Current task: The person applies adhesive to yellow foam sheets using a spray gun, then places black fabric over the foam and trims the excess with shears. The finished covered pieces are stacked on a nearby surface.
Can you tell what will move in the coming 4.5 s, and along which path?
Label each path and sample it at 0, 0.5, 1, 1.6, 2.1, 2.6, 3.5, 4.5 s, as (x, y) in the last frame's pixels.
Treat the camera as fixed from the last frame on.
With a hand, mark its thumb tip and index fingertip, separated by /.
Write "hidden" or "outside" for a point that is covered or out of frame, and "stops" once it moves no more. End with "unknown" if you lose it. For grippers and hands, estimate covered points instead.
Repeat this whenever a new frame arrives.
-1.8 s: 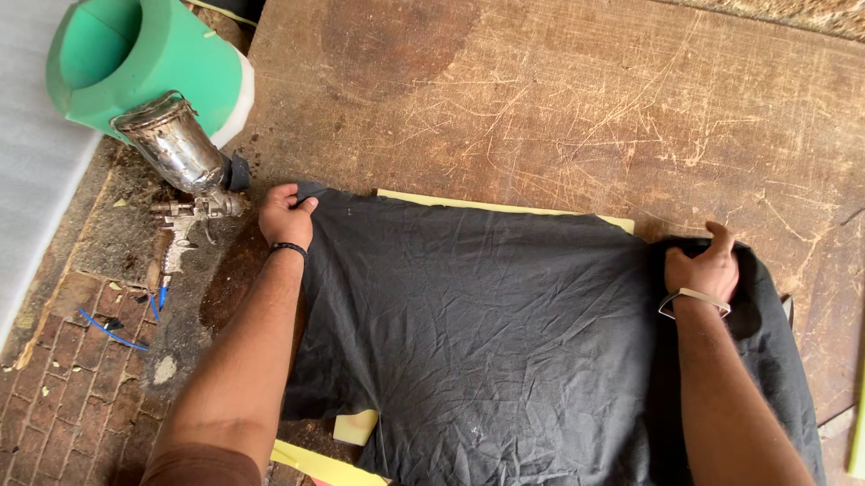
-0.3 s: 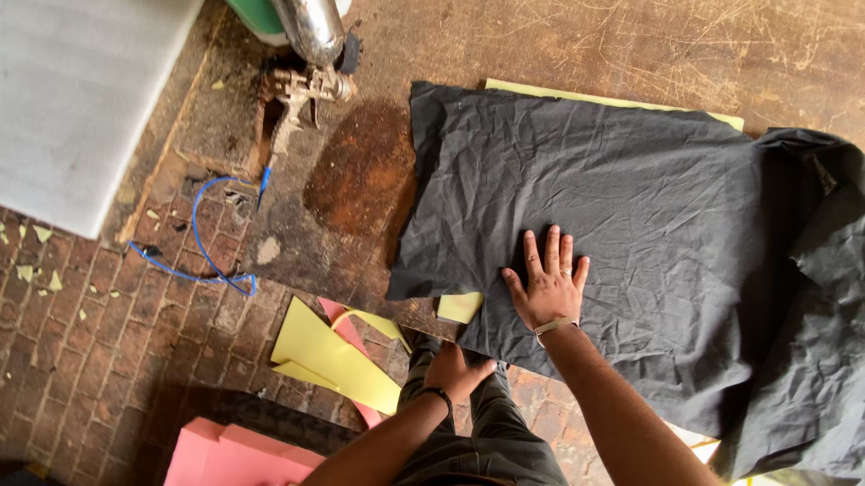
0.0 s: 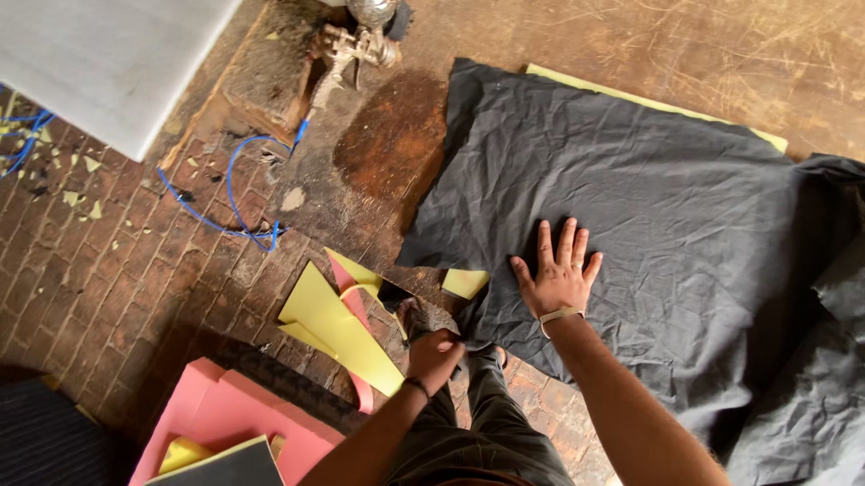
large black fabric: (635, 250) (637, 260) (646, 264) (645, 256) (653, 253) (649, 258) (661, 252) (657, 251)
left hand: (455, 343)/(455, 342) (393, 288)/(389, 279) (406, 300)/(400, 292) (425, 272)/(424, 270) (425, 255)/(417, 256) (425, 255)/(418, 243) (444, 245)/(459, 237) (620, 103)/(635, 52)
right hand: (511, 259)/(543, 223) (506, 261)/(540, 225) (509, 265)/(542, 225) (492, 256)/(521, 225) (481, 261)/(513, 225) (474, 267)/(479, 236) (460, 277)/(467, 233) (649, 119)/(684, 86)

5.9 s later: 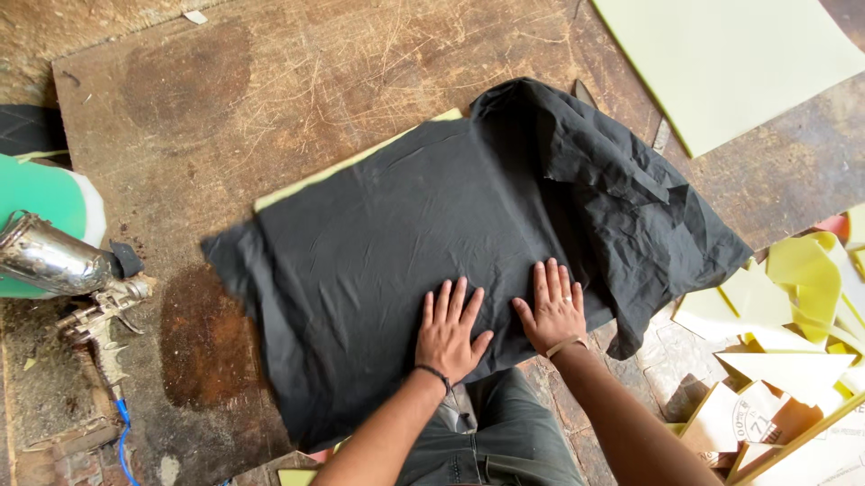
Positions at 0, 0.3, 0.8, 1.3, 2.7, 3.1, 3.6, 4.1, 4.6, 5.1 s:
large metal shears: (584, 94) (584, 94) (584, 94) (584, 94) (640, 357) (640, 365) (638, 375) (612, 365) (572, 318) (503, 222)
left hand: (480, 323)/(465, 278) (480, 338)/(468, 296) (577, 330)/(553, 291) (548, 317)/(533, 281) (542, 321)/(542, 299) (543, 324)/(546, 302) (541, 329)/(535, 287) (529, 326)/(537, 287) (557, 245)/(564, 228) (565, 225)/(563, 216)
right hand: (514, 303)/(539, 266) (532, 319)/(544, 279) (589, 306)/(576, 294) (649, 215)/(639, 213) (661, 379)/(674, 413) (645, 371)/(663, 407) (633, 404)/(653, 426) (600, 407)/(626, 414) (562, 356)/(589, 364) (517, 286)/(531, 289)

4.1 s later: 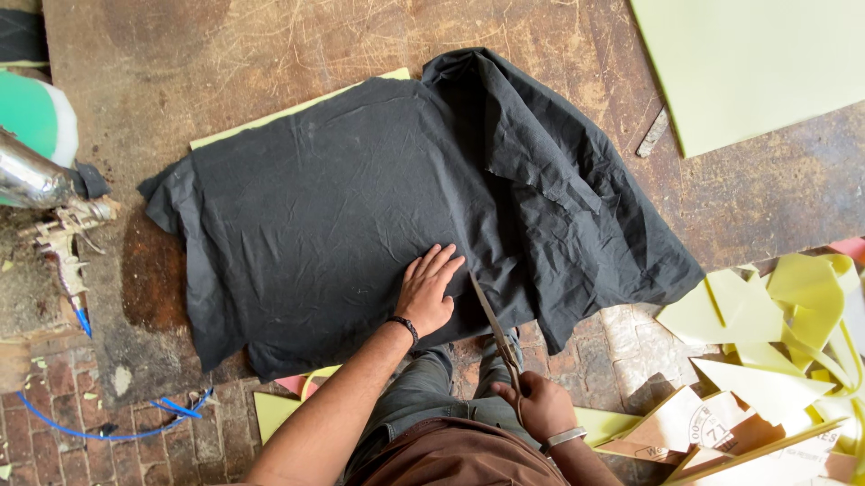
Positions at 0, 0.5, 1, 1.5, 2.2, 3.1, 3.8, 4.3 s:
large black fabric: (426, 216) (418, 189) (422, 188) (410, 187) (415, 197) (415, 197) (547, 236) (513, 270)
large metal shears: (504, 347) (469, 286) (421, 159) (417, 156) (383, 103) (487, 229) (478, 328) (328, 434)
left hand: (444, 293)/(460, 255) (491, 216)/(507, 199) (504, 196)/(510, 186) (495, 192)/(507, 188) (367, 221)/(362, 183) (471, 292)/(453, 328) (458, 334)/(456, 340) (444, 372)/(444, 372)
right hand: (493, 384)/(521, 396) (468, 329)/(497, 341) (440, 251)/(457, 257) (441, 240)/(447, 230) (391, 159)/(419, 171) (534, 281)/(547, 290) (531, 310)/(548, 295) (393, 385)/(416, 366)

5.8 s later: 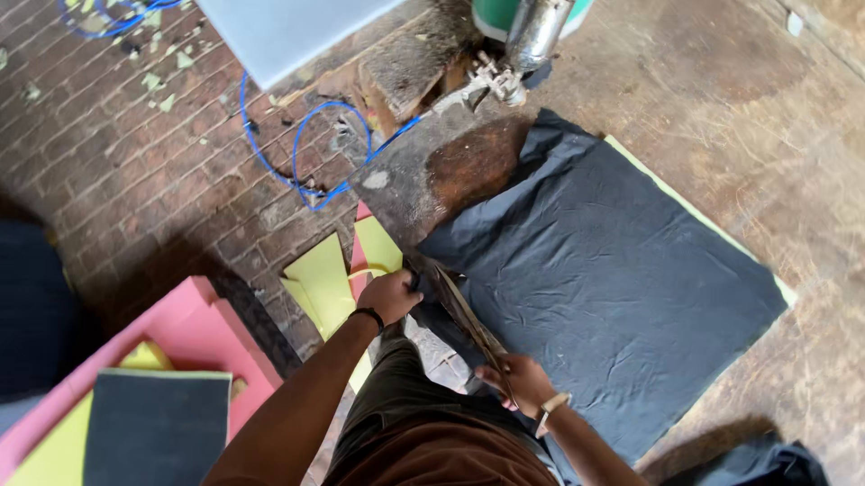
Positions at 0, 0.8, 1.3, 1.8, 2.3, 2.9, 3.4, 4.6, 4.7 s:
large black fabric: (750, 463) outside stops
yellow foam sheet with black covering: (622, 297) (622, 297) (622, 297) (622, 297) (622, 297) (622, 297) (622, 297) (589, 337) (583, 337)
large metal shears: (476, 331) (420, 322) (434, 304) (474, 271) (519, 227) (577, 163) (521, 150) (509, 153) (509, 153)
black fabric strip: hidden hidden hidden hidden hidden (517, 179) (411, 210) (354, 210) (354, 210)
left hand: (419, 294)/(410, 283) (452, 244)/(452, 243) (468, 221)/(486, 199) (472, 223)/(475, 224) (455, 214)/(469, 216) (443, 204)/(447, 205) (335, 212)/(332, 214) (483, 300)/(495, 298) (463, 321)/(475, 312)
right hand: (476, 369)/(484, 377) (386, 339)/(377, 351) (407, 310)/(396, 326) (447, 273)/(434, 291) (497, 223)/(484, 243) (553, 150)/(545, 169) (478, 176)/(496, 166) (574, 453)/(568, 454) (559, 454)/(558, 451)

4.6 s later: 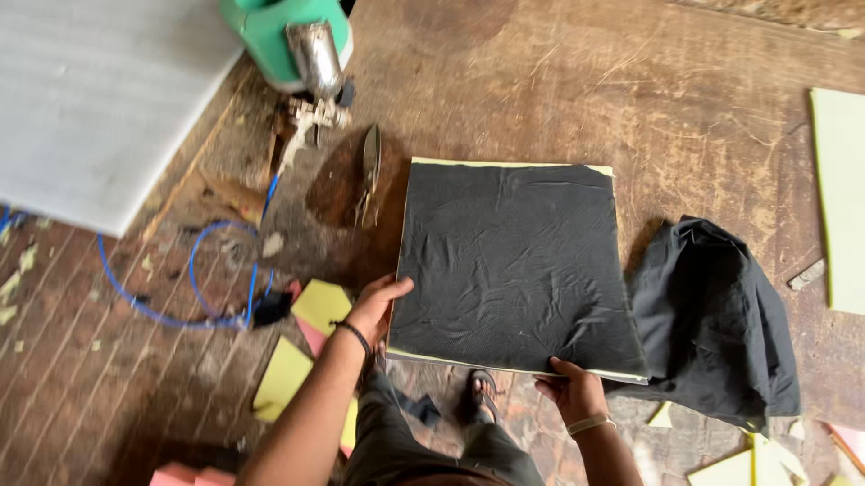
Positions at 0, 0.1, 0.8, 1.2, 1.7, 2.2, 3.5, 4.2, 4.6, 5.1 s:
yellow foam sheet with black covering: (514, 263) (511, 268) (323, 462) outside outside outside hidden hidden hidden hidden
yellow foam sheet with white backing: hidden hidden outside outside outside outside (536, 212) (566, 183) stops
metal spray gun: (315, 97) (315, 97) (315, 97) (315, 97) (315, 97) (315, 97) (315, 97) (350, 72) (358, 63) (507, 62)
left hand: (410, 278)/(421, 274) (408, 306)/(414, 296) outside outside outside outside (432, 218)/(410, 195) (349, 107)/(319, 83) (344, 92)/(336, 97) (458, 126)/(461, 101)
right hand: (558, 352)/(555, 356) (551, 363)/(549, 362) (401, 439)/(400, 420) outside outside outside (625, 234)/(625, 231) (550, 241)/(588, 215) (505, 211)/(532, 198) (454, 90)/(502, 77)

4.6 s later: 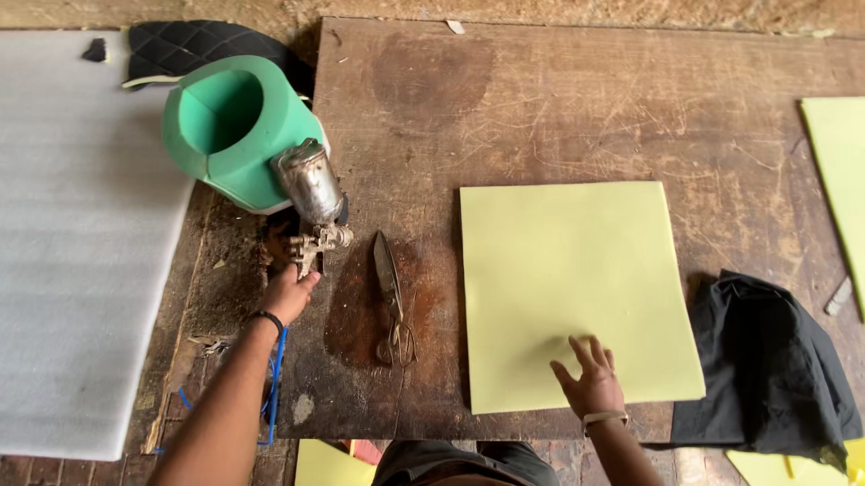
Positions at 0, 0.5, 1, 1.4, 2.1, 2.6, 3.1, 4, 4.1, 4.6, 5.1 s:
metal spray gun: (315, 223) (532, 248) (624, 299) (635, 291) (841, 271) outside (813, 442) (725, 413) (704, 442) (841, 391) (862, 415)
blue air hose: (274, 385) (274, 385) outside outside (379, 455) (378, 438) (373, 433) (360, 480) (356, 478) (364, 460) (377, 439)
left hand: (316, 272)/(306, 274) (497, 335)/(491, 306) outside outside (527, 476)/(513, 463) (555, 474)/(547, 461) outside/(547, 480) outside outside outside/(520, 477) outside/(544, 483)
right hand: (549, 363)/(569, 335) (479, 298)/(521, 256) (581, 319)/(590, 280) (585, 295)/(587, 291) (760, 280)/(767, 279) (802, 355)/(802, 348) (739, 450)/(737, 422) (683, 432)/(678, 409) (667, 457)/(660, 435) (753, 392)/(776, 361) (772, 412)/(776, 381)

